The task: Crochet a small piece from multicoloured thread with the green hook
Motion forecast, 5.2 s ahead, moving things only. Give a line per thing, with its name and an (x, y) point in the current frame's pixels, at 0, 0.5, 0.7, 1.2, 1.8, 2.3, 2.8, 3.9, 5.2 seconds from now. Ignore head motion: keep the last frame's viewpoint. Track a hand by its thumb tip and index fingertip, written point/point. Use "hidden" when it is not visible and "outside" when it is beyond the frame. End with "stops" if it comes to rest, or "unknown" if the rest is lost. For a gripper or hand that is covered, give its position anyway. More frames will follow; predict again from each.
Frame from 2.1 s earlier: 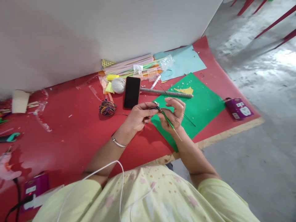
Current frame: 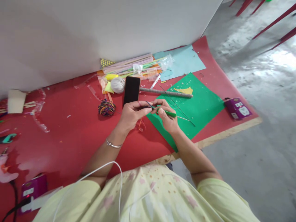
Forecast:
green crochet hook: (169, 113) (154, 100) (152, 100) (150, 119) (141, 178) (135, 168) (123, 141) (95, 101) (121, 81)
small multicoloured crochet piece: (153, 108) (148, 107) (150, 112) (159, 142) (132, 182) (129, 175) (116, 162) (104, 108) (104, 91)
left hand: (154, 109)/(152, 105) (137, 97)/(133, 99) (133, 100)/(130, 103) (130, 119)/(125, 130) (115, 172)/(108, 174) (109, 166)/(106, 164) (107, 134)/(98, 142) (83, 101)/(77, 107) (94, 83)/(95, 88)
right hand: (158, 111)/(152, 113) (161, 118)/(154, 115) (164, 126)/(160, 126) (187, 157)/(180, 165) outside (133, 193)/(143, 174) (141, 180)/(141, 177) (118, 110)/(123, 88) (127, 91)/(117, 57)

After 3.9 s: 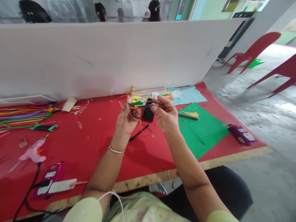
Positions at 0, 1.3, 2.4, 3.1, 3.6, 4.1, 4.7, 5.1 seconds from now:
green crochet hook: (138, 103) (159, 92) (165, 96) (162, 95) stops
small multicoloured crochet piece: (143, 107) (149, 96) (153, 96) (150, 96) stops
left hand: (130, 102)/(129, 103) (147, 91)/(143, 95) (149, 93)/(147, 91) (150, 93)/(143, 90) (147, 93)/(144, 92) (147, 93)/(142, 89) stops
right hand: (153, 108)/(157, 97) (161, 98)/(160, 82) (163, 89)/(158, 101) (164, 84)/(155, 100) (159, 88)/(153, 99) (162, 87)/(151, 99) (154, 92)/(153, 95) (155, 91)/(151, 94)

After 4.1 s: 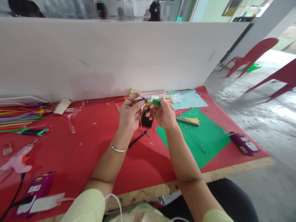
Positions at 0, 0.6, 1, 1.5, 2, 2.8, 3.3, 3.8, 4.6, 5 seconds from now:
green crochet hook: (160, 104) (161, 105) (161, 105) (161, 111) (161, 109) (162, 109) (161, 109) (162, 109) (164, 111) (165, 112)
left hand: (146, 101)/(141, 95) (146, 101)/(140, 94) (146, 101)/(141, 94) (147, 101)/(139, 92) (144, 103)/(142, 95) (142, 101)/(142, 95) (143, 100)/(141, 98) (142, 102)/(141, 98) (141, 104)/(140, 100) (140, 107)/(140, 102)
right hand: (162, 94)/(150, 106) (154, 101)/(153, 102) (155, 99)/(150, 100) (153, 102)/(147, 109) (154, 103)/(147, 109) (156, 103)/(146, 107) (154, 104)/(145, 106) (156, 108)/(146, 105) (155, 113)/(148, 104) (154, 114)/(148, 107)

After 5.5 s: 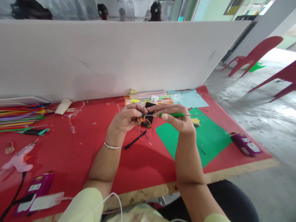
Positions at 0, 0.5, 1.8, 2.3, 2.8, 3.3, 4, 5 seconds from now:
green crochet hook: (172, 115) (164, 108) (165, 104) (164, 105) (165, 105) (165, 104) (166, 106) (169, 108)
small multicoloured crochet piece: (144, 120) (144, 112) (147, 108) (146, 103) (149, 107) (149, 107) (149, 108) (150, 110)
left hand: (141, 116)/(145, 112) (146, 105)/(144, 99) (144, 105)/(143, 97) (144, 106)/(142, 97) (145, 110)/(146, 100) (146, 112)/(147, 100) (145, 113)/(147, 104) (145, 113)/(147, 105)
right hand: (160, 117)/(153, 115) (155, 105)/(148, 111) (160, 96)/(152, 108) (159, 96)/(149, 105) (160, 97)/(154, 106) (160, 97)/(155, 106) (159, 101)/(154, 110) (159, 106)/(154, 113)

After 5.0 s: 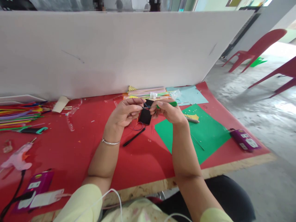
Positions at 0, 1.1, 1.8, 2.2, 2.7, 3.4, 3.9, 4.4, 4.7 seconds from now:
green crochet hook: (167, 104) (162, 111) (154, 114) (152, 113) (157, 110) (154, 110) stops
small multicoloured crochet piece: (147, 107) (146, 103) (142, 101) (140, 98) (139, 101) (140, 101) (141, 102) (138, 101) (136, 101)
left hand: (142, 110)/(144, 102) (140, 103)/(138, 97) (139, 100)/(135, 92) (139, 100)/(136, 92) (139, 103)/(137, 94) (139, 102)/(137, 91) (140, 102)/(140, 94) (136, 103)/(137, 95) (134, 103)/(135, 95)
right hand: (157, 102)/(152, 110) (150, 106)/(146, 111) (144, 107)/(141, 104) (142, 107)/(139, 102) (146, 106)/(139, 105) (145, 108)/(139, 106) (144, 112)/(140, 103) (144, 112)/(138, 104) (145, 112)/(138, 105)

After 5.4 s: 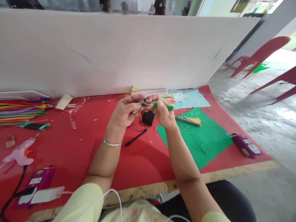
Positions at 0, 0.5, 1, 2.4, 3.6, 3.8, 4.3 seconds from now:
green crochet hook: (164, 107) (161, 113) (162, 107) (160, 108) (160, 109) (157, 112) (160, 108)
left hand: (143, 106)/(145, 98) (146, 100)/(141, 92) (145, 102)/(142, 92) (144, 102)/(143, 98) (144, 101)/(142, 95) (144, 101)/(142, 96) (140, 102)/(141, 97)
right hand: (158, 102)/(146, 109) (154, 106)/(145, 102) (155, 101)/(145, 101) (152, 108)/(145, 101) (153, 107)/(146, 99) (149, 110)/(144, 101) (154, 110)/(146, 100)

